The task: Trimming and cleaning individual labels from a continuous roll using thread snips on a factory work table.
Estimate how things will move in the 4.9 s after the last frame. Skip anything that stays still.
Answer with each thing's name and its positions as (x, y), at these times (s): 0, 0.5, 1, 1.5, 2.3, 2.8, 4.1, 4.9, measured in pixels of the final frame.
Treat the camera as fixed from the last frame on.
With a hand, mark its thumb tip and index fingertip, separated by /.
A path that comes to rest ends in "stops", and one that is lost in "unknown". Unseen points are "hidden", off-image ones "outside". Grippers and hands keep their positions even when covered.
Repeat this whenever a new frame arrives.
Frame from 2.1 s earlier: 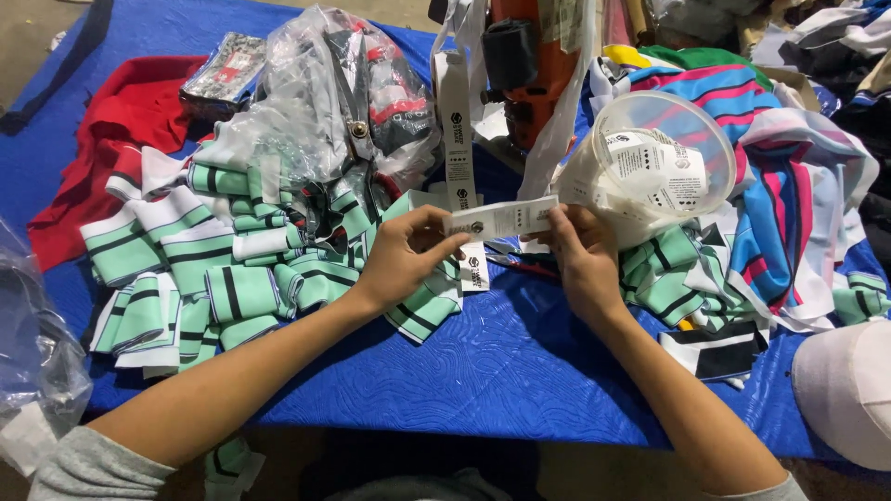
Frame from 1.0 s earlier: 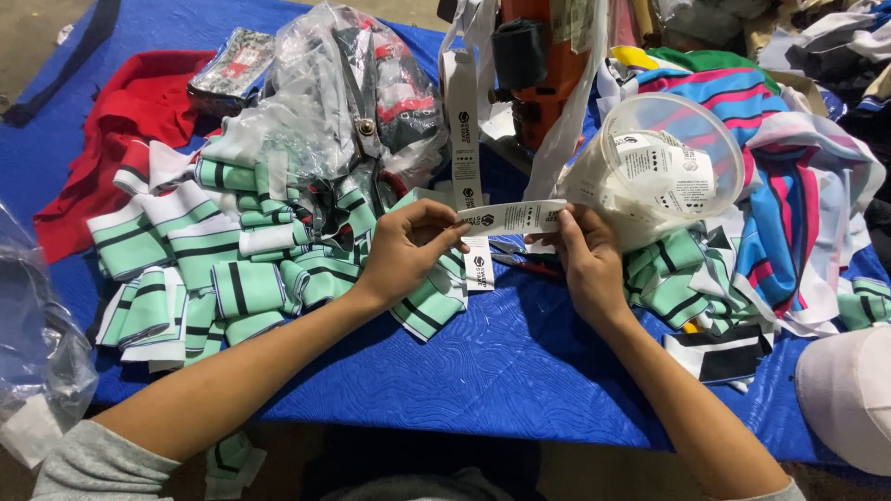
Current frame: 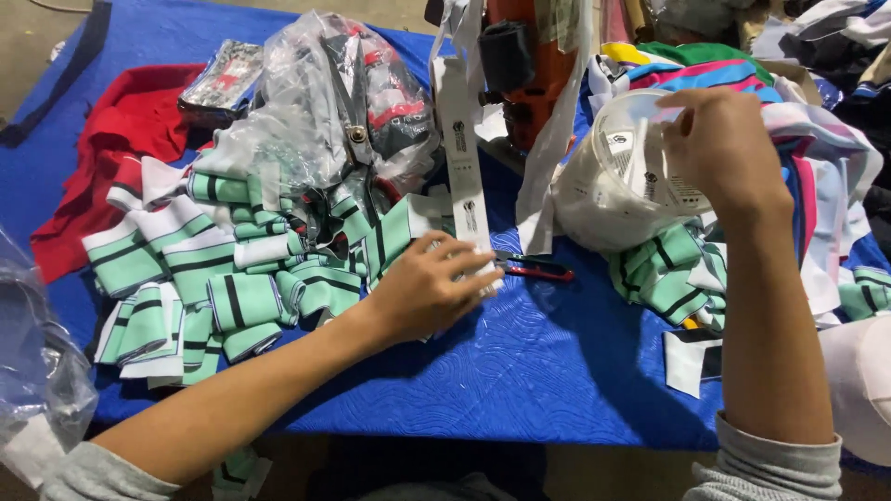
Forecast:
white printed label strip: (465, 181) (464, 208) (478, 188) (468, 194) (467, 193) (474, 197) (482, 202) (480, 201)
red and black thread snips: (535, 267) (535, 267) (542, 211) (531, 253) (516, 260) (507, 261) (504, 279) (499, 277)
left hand: (491, 294)/(501, 274) (485, 292)/(460, 266) (476, 262)/(467, 249) (482, 270)/(478, 226) (473, 250)/(473, 213) (480, 269)/(491, 241) (479, 289)/(498, 235) (479, 292)/(499, 241)
right hand: (672, 128)/(658, 105) (512, 275)/(524, 269) (551, 214)/(549, 217) (492, 264)/(501, 257) (504, 273)/(498, 247) (523, 276)/(503, 264) (509, 278)/(526, 310) (511, 281)/(513, 310)

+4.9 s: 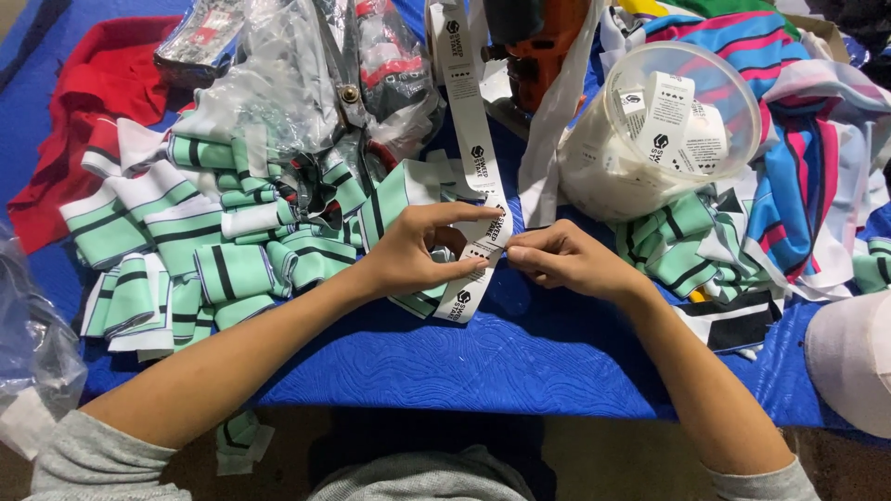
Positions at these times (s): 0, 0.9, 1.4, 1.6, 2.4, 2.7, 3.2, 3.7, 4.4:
right hand: (511, 253)/(513, 283) (512, 259)/(487, 262) (511, 260)/(489, 266) (509, 260)/(491, 270) (505, 259)/(510, 287) (498, 257)/(522, 289) (505, 260)/(528, 288) (498, 257)/(530, 289) (502, 260)/(537, 287)

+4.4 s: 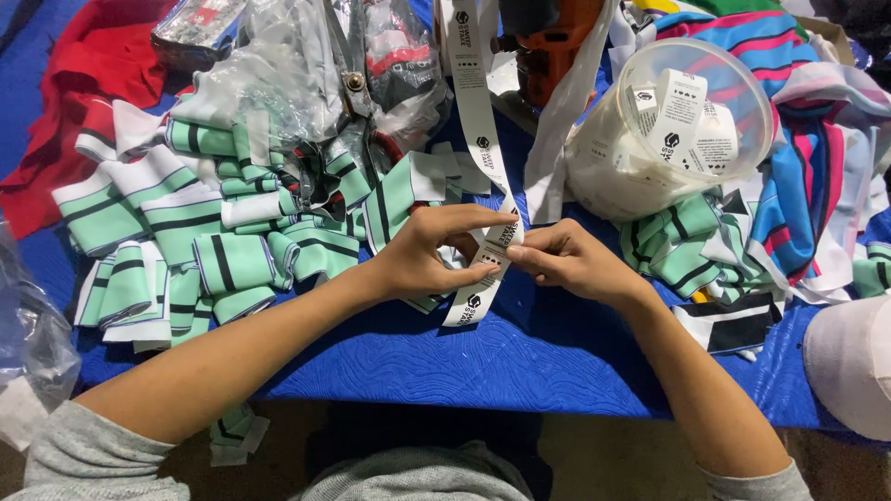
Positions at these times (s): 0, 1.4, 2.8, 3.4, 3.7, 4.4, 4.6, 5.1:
white printed label strip: (486, 156) (485, 156) (480, 156) (469, 173) (464, 155) (472, 155) stops
red and black thread snips: (501, 248) (498, 248) (547, 240) stops
mint green striped fabric cuff: (391, 202) (391, 202) (391, 202) (419, 227) (422, 252) (429, 291) stops
left hand: (492, 267)/(517, 215) (492, 267)/(517, 215) (493, 265)/(508, 218) (509, 313)/(529, 286) (499, 266)/(506, 193) (478, 217)/(486, 176) (480, 224)/(489, 188) (477, 212)/(483, 172)
right hand: (509, 256)/(543, 284) (505, 257)/(537, 285) (662, 184)/(696, 129) (666, 179)/(711, 135) (523, 248)/(523, 224) (486, 289)/(488, 272) (498, 268)/(518, 260) (513, 268)/(476, 266)

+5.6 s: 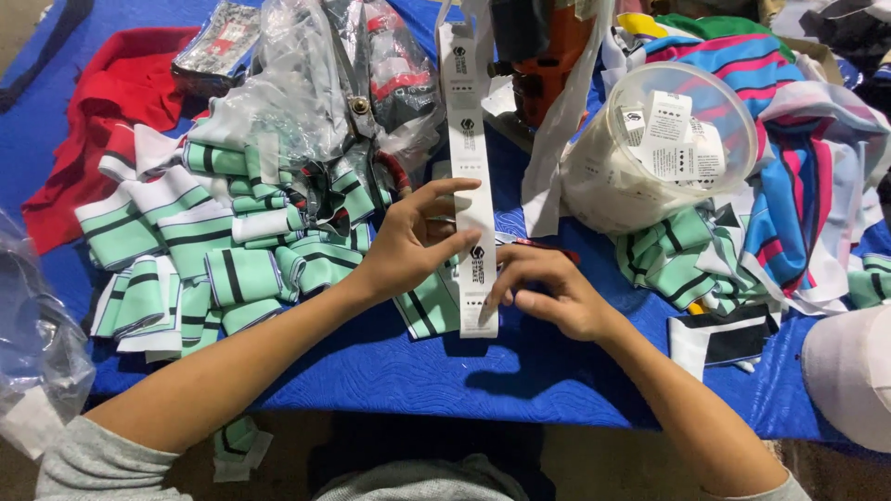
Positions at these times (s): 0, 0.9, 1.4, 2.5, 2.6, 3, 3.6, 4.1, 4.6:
white printed label strip: (471, 181) (462, 209) (475, 201) (473, 204) (472, 202) (472, 198) (479, 197) stops
red and black thread snips: (543, 249) (543, 249) (543, 249) (525, 252) (528, 250) (546, 222) (516, 232) (512, 238) (498, 238)
left hand: (475, 238)/(480, 179) (457, 206)/(454, 172) (477, 237)/(479, 183) (481, 252)/(489, 206) (477, 244)/(481, 191) (472, 236)/(483, 221) (477, 251)/(498, 201) (477, 258)/(499, 208) (477, 261)/(495, 207)
right hand: (515, 300)/(485, 305) (538, 341)/(470, 336) (538, 252)/(525, 270) (516, 266)/(515, 253) (516, 270)/(509, 227) (552, 222)/(548, 222) (533, 230)/(505, 229) (524, 247)/(505, 234) (511, 243)/(489, 247)

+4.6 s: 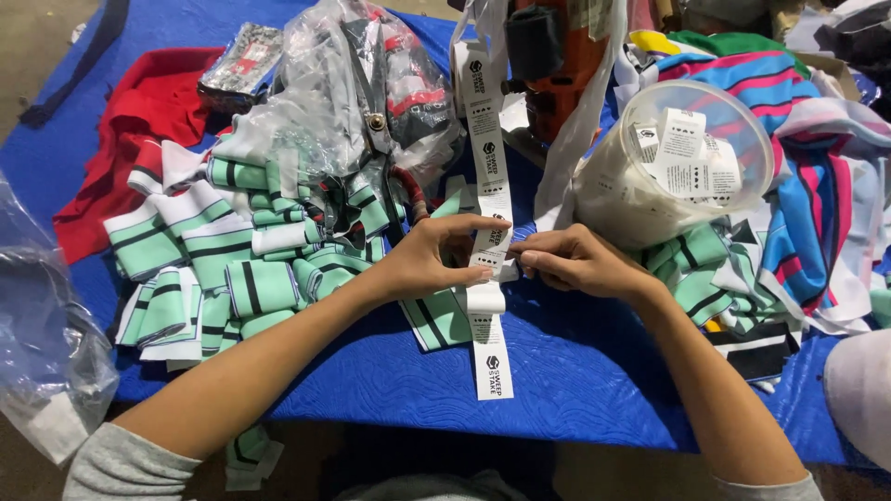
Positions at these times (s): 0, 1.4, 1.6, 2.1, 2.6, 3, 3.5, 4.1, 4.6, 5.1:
right hand: (524, 259)/(501, 262) (512, 260)/(525, 294) (510, 259)/(522, 293) (509, 259)/(530, 294) (511, 260)/(527, 294) (510, 260)/(530, 294) (507, 262)/(535, 292) (507, 260)/(536, 289) (506, 260)/(530, 290) (504, 259)/(525, 290)

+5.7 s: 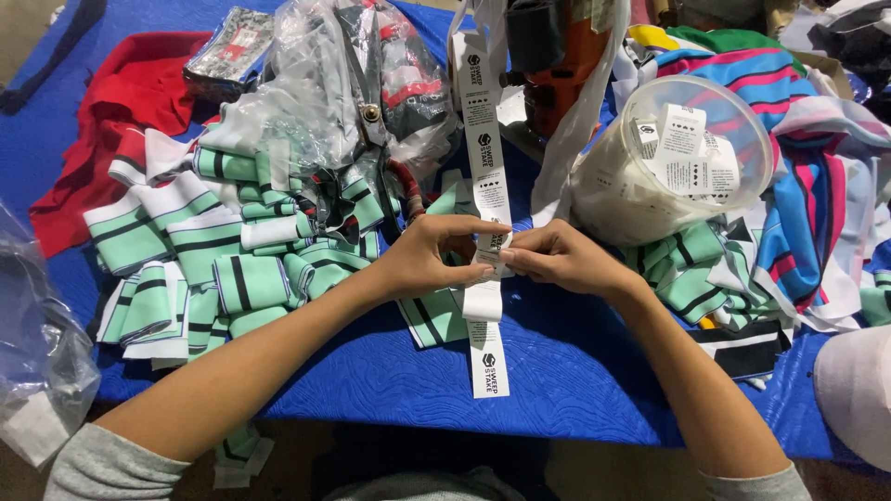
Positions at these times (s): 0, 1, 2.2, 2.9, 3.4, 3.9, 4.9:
white printed label strip: (491, 207) (491, 207) (482, 130) stops
red and black thread snips: (497, 253) (497, 253) (527, 229) (540, 234) (552, 239) stops
white care label: hidden hidden (480, 307) (482, 276) (477, 270) (506, 242) (662, 145)
left hand: (489, 273)/(508, 226) (490, 271)/(510, 223) (480, 237)/(483, 176) (482, 224)/(498, 208) (495, 251)/(488, 253) (492, 254)/(500, 243) (492, 262)/(500, 228)
right hand: (500, 258)/(527, 286) (497, 258)/(528, 288) (518, 236)/(515, 205) (514, 236)/(516, 238) (514, 238)/(525, 199) (535, 214)/(531, 209) (666, 209)/(654, 155)

